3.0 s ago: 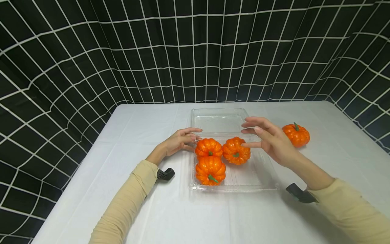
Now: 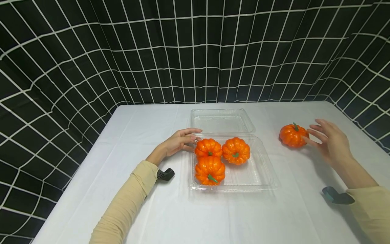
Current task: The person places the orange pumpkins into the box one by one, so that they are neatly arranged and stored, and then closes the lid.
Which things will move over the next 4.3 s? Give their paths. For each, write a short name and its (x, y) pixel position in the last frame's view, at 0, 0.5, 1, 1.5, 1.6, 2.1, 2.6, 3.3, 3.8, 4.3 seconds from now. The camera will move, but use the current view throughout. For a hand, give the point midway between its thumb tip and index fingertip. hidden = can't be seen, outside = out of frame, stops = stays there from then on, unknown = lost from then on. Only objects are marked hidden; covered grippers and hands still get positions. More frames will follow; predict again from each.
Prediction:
right hand: (322, 119) (320, 124) (311, 128) (310, 129) (309, 129) (309, 131) (307, 136) (306, 136) (308, 131) (304, 130)

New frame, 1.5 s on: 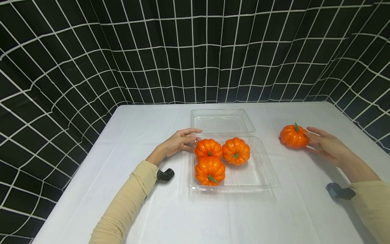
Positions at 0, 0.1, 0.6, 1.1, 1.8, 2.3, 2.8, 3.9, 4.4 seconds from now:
orange pumpkin: (294, 137) (294, 136) (295, 138) (296, 139) (297, 140) (299, 133) (294, 132) (283, 131) (274, 135)
right hand: (310, 129) (310, 129) (309, 131) (307, 136) (306, 136) (308, 131) (304, 131) (294, 131) (284, 134)

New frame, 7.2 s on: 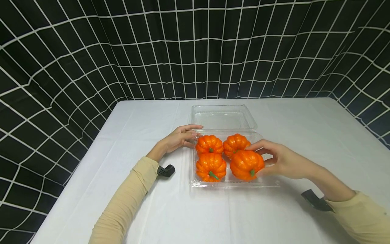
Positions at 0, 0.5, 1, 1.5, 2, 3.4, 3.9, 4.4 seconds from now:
right hand: (255, 163) (251, 167) (249, 167) (250, 166) (249, 161) (269, 121) (263, 126) (262, 128)

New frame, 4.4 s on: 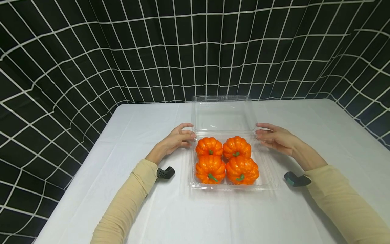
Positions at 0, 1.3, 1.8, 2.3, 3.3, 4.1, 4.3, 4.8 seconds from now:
clear plastic clamshell box: (229, 148) (230, 147) (232, 157) (232, 160) (222, 142) stops
left hand: (198, 131) (196, 133) (197, 129) (198, 130) (191, 119) (186, 136) (186, 147) (190, 152)
right hand: (261, 130) (263, 133) (262, 132) (263, 133) (264, 146) (262, 150) stops

